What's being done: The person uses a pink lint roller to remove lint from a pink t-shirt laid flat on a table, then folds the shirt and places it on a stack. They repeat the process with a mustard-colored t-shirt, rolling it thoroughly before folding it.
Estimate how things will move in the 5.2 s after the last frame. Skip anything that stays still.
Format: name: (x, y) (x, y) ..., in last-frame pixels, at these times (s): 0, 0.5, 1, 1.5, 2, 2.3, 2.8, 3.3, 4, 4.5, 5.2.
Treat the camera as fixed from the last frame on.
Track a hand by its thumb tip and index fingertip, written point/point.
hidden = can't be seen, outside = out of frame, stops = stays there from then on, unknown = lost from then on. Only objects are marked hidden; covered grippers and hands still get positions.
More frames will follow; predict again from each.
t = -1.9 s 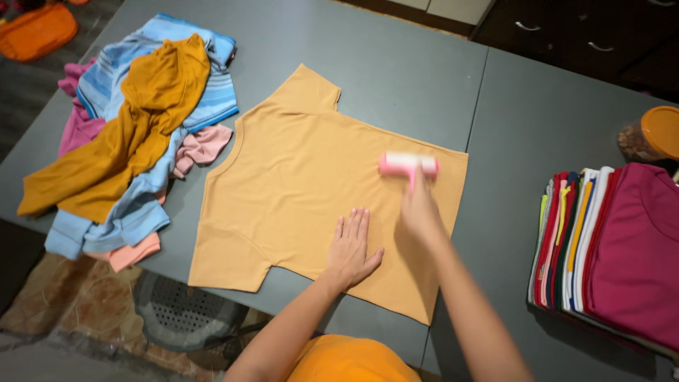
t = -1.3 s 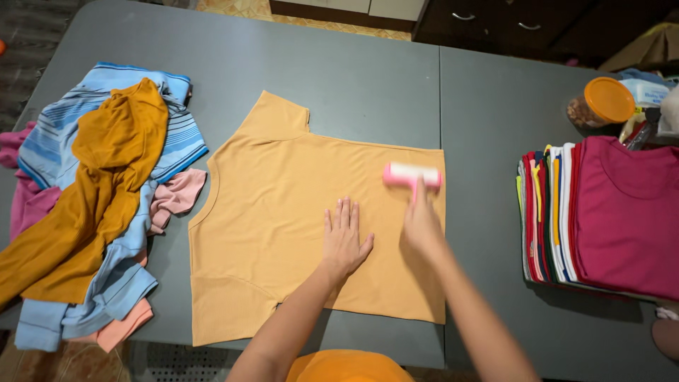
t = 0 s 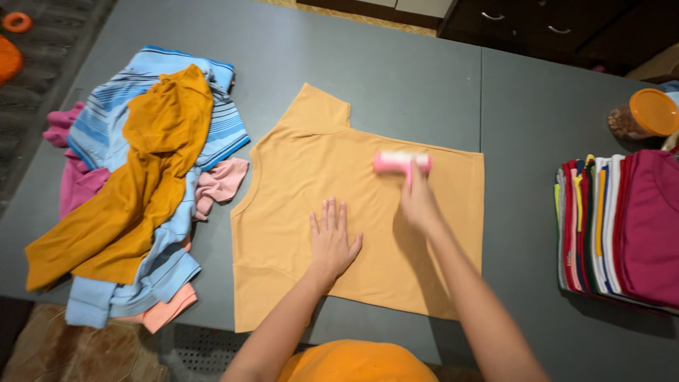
pink lint roller: (403, 167) (408, 252) (412, 156) (383, 222) (382, 215) (378, 191) (376, 198) (373, 177) (333, 152) (340, 150) (299, 159)
left hand: (360, 235)/(340, 203) (361, 236)/(341, 204) (360, 236)/(339, 204) (341, 234)/(330, 206) (335, 252)/(314, 220) (334, 254)/(314, 221) (331, 252)/(311, 221) (329, 254)/(307, 221) (322, 252)/(305, 223) (323, 249)/(314, 230) (267, 234)/(246, 211)
right hand: (406, 175)/(413, 151) (414, 270)/(423, 242) (417, 164)/(427, 143) (392, 241)/(397, 217) (391, 237)/(396, 211) (384, 204)/(392, 178) (380, 208)/(389, 183) (380, 192)/(386, 168) (339, 159)/(341, 138) (348, 156)/(351, 139) (310, 171)/(311, 150)

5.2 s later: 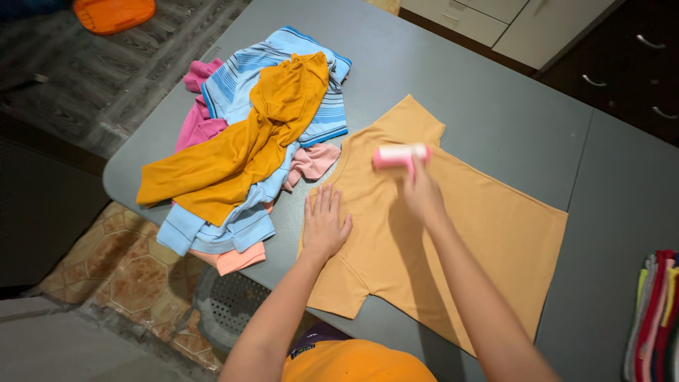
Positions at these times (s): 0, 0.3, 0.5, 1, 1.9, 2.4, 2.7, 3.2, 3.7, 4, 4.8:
pink lint roller: (402, 159) (405, 178) (414, 219) (398, 168) (393, 229) (370, 173) (414, 267) (351, 211) (333, 221) (366, 248) (471, 331)
left hand: (348, 217)/(336, 190) (349, 218)/(337, 190) (349, 219)/(338, 191) (348, 218)/(335, 191) (339, 210)/(321, 183) (330, 210)/(313, 186) (328, 211)/(311, 188) (309, 249)/(288, 225) (302, 257)/(289, 240) (296, 256)/(281, 238) (393, 242)/(387, 221)
right hand: (410, 173)/(415, 154) (413, 192)/(418, 169) (424, 236)/(429, 215) (407, 185)/(412, 162) (406, 249)/(406, 225) (373, 184)/(376, 162) (435, 287)/(425, 261) (363, 219)/(358, 203) (349, 227)/(340, 211) (380, 252)/(372, 240) (483, 343)/(478, 322)

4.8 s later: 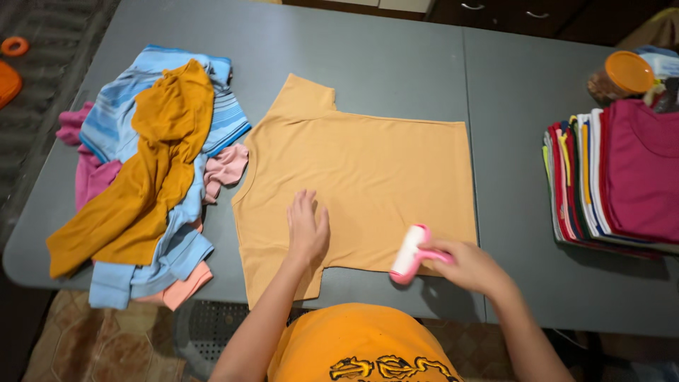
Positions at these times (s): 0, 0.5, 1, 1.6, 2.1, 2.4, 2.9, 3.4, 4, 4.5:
pink lint roller: (415, 255) (359, 191) (368, 169) (415, 228) (460, 271) (420, 199) (442, 235) (460, 254) (525, 205) (520, 216)
left hand: (322, 210)/(311, 193) (323, 220)/(304, 195) (325, 220)/(306, 197) (358, 211)/(347, 191) (381, 217)/(373, 197) (383, 218)/(375, 198) (383, 217)/(375, 197) (382, 218)/(374, 197) (353, 223)/(348, 208) (252, 272)/(225, 269)
right hand: (426, 260)/(418, 245) (367, 204)/(365, 187) (374, 182)/(375, 167) (418, 240)/(419, 225) (464, 284)/(462, 264) (424, 213)/(423, 196) (444, 246)/(444, 230) (466, 271)/(463, 252) (518, 222)/(539, 212) (451, 291)/(464, 265)

